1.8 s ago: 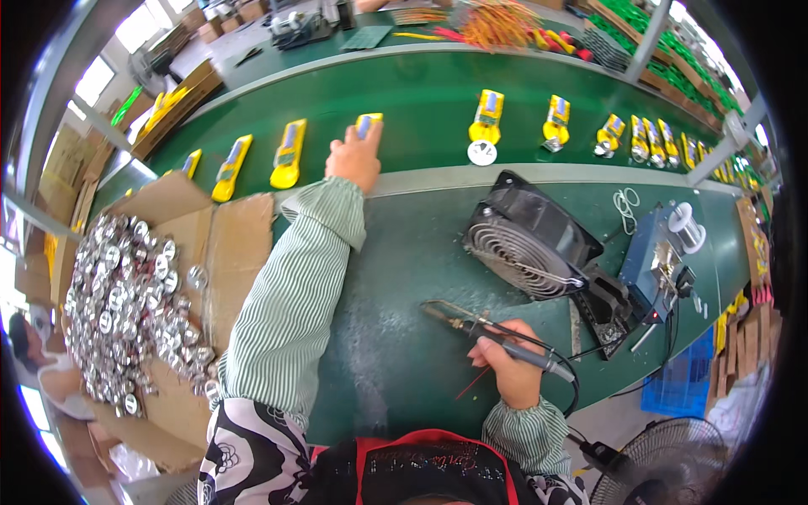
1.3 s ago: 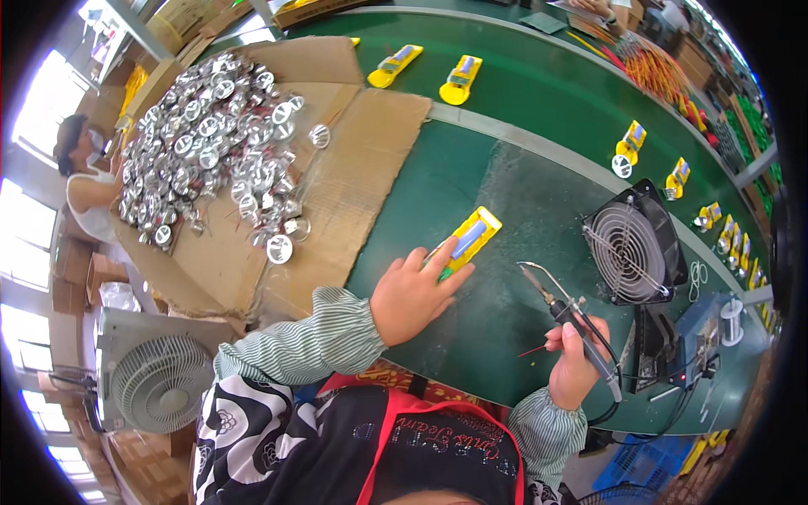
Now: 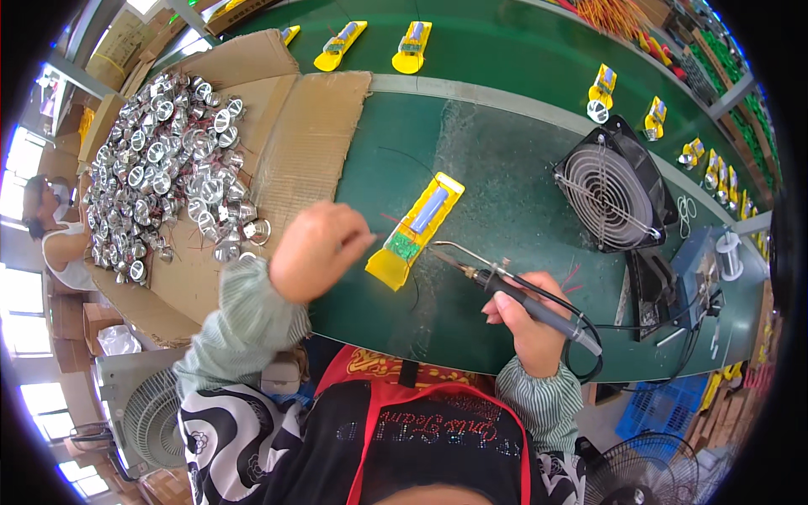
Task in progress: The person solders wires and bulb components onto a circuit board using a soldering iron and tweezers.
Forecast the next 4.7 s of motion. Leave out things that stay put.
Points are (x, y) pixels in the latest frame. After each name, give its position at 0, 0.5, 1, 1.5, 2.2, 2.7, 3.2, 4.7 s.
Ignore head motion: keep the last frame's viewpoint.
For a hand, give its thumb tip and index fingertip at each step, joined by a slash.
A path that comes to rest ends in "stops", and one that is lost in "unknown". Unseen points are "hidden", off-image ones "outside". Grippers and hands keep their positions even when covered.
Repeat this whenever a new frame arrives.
soldering iron with solder feed tube: (520, 298) (497, 291) (498, 287) (511, 291) (493, 284) (491, 283) (523, 288) (554, 285)
yellow flashlight housing with battery and board: (412, 47) (412, 47) (412, 47) (412, 47) (412, 47) (412, 47) (412, 47) (464, 90)
left hand: (362, 236)/(356, 231) (386, 265)/(380, 260) unknown
right hand: (500, 294)/(507, 282) (473, 290)/(478, 279) (474, 286)/(480, 276) (488, 288)/(496, 278) (469, 283)/(475, 272) (468, 282)/(474, 273) (503, 285)/(510, 275) (531, 269)/(534, 263)

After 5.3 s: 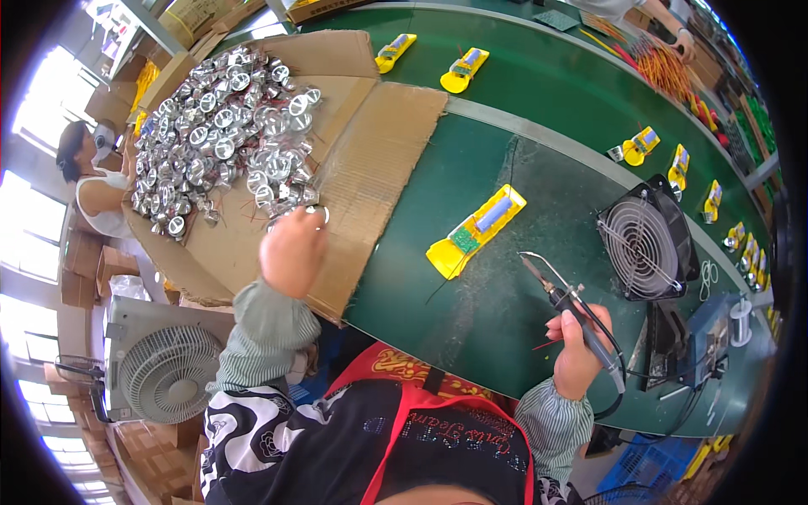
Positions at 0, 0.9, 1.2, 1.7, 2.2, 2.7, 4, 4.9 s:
soldering iron with solder feed tube: (581, 323) (571, 327) (560, 319) (540, 289) (537, 288) (553, 297) (542, 297) (551, 298)
silver reflector bulb with wires: hidden (312, 246) (396, 262) hidden hidden hidden hidden hidden
left hand: (326, 239)/(324, 232) (321, 198)/(318, 195) (407, 228)/(403, 222) (444, 246)/(438, 242) (444, 247)/(438, 243) (448, 246)/(439, 243) (441, 256)/(439, 249) (442, 258)/(439, 251)
right hand: (567, 314)/(574, 308) (555, 318)/(562, 309) (540, 310)/(548, 301) (518, 281)/(524, 275) (514, 281)/(521, 275) (529, 286)/(534, 280) (522, 288)/(528, 282) (532, 289)/(538, 282)

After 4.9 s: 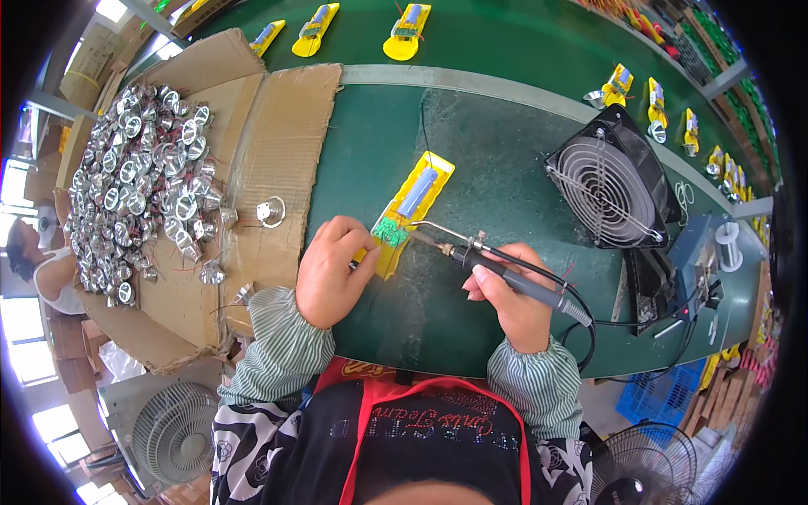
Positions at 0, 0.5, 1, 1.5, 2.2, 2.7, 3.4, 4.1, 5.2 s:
soldering iron with solder feed tube: (505, 275) (532, 285) (550, 287) (549, 287) (563, 280) (561, 282) (549, 284) (493, 303) (477, 295)
yellow flashlight housing with battery and board: (408, 212) (407, 213) (491, 119) (597, 70) stops
yellow flashlight housing with battery and board: (407, 32) (407, 32) (407, 32) (407, 32) (414, 134) (392, 240) stops
silver reflector bulb with wires: (270, 211) (270, 211) (270, 211) (270, 211) (270, 211) (270, 211) (278, 185) hidden hidden
left hand: (372, 253)/(367, 248) (371, 257)/(364, 248) (459, 161)/(449, 131) (482, 41)/(480, 6) (386, 192)/(418, 141) (280, 230)/(268, 211) (272, 182)/(277, 176) (341, 272)/(336, 270) (349, 283)/(346, 277)
right hand: (480, 270)/(486, 259) (504, 279)/(510, 268) (526, 280)/(532, 268) (524, 279)/(530, 268) (545, 268)/(551, 259) (542, 270)/(547, 259) (530, 274)/(535, 263) (463, 300)/(469, 284) (447, 295)/(453, 284)

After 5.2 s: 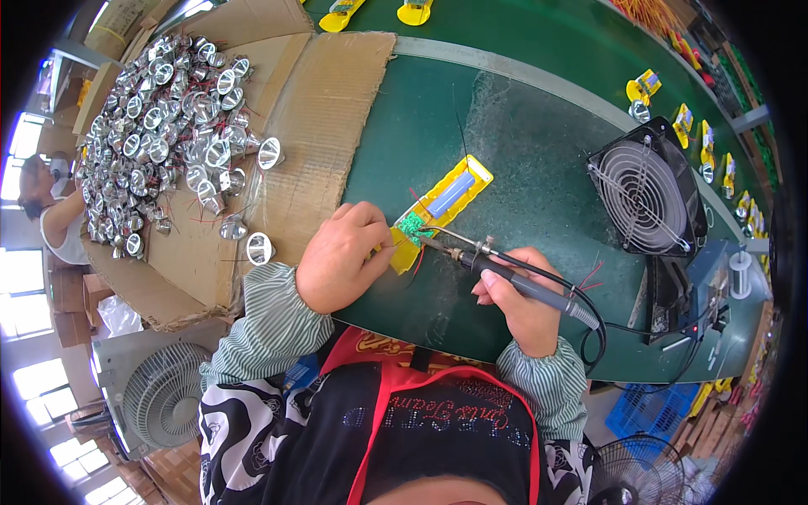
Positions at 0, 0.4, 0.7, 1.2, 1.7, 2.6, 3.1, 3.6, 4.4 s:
soldering iron with solder feed tube: (515, 279) (531, 284) (532, 286) (513, 276) (509, 273) (574, 282) stops
yellow flashlight housing with battery and board: (438, 213) (438, 213) (438, 213) (438, 213) (438, 213) (456, 195) (578, 39) (624, 58) (624, 58)
yellow flashlight housing with battery and board: (414, 9) (414, 9) (414, 9) (414, 9) (414, 9) (414, 9) (414, 9) (463, 1) (470, 192)
silver reflector bulb with wires: hidden hidden hidden hidden hidden hidden (573, 72) (621, 82) (621, 82)
left hand: (384, 253)/(381, 246) (384, 253)/(381, 245) (383, 252)/(381, 245) (393, 235)/(386, 231) (392, 236)/(386, 232) (405, 251)/(399, 215) (548, 47)/(537, 35) (426, 18)/outside (417, 230)/(431, 179)
right hand: (487, 275)/(493, 266) (503, 278)/(508, 266) (503, 282)/(510, 268) (484, 272)/(491, 260) (479, 271)/(486, 260) (553, 269)/(557, 260) (562, 259)/(561, 252) (561, 257)/(560, 252) (560, 262)/(559, 261)

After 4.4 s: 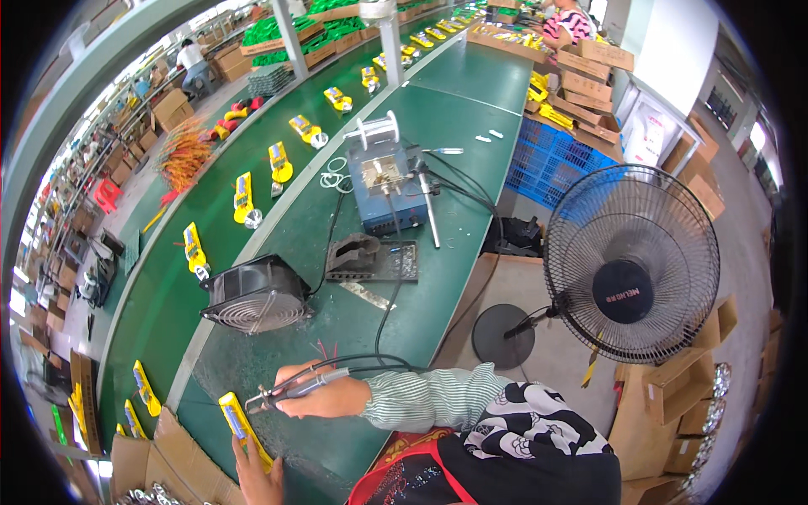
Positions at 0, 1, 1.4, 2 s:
soldering iron with solder feed tube: (307, 385) (316, 402) (302, 403) (299, 388)
silver reflector bulb with wires: outside outside outside (231, 495)
left hand: (274, 460)/(244, 438) (241, 493)/(220, 478) (252, 495)/(247, 471) outside/(226, 499)
right hand: (281, 405)/(285, 401) (293, 424)/(298, 417) (279, 426)/(283, 420) (290, 402)/(288, 393)

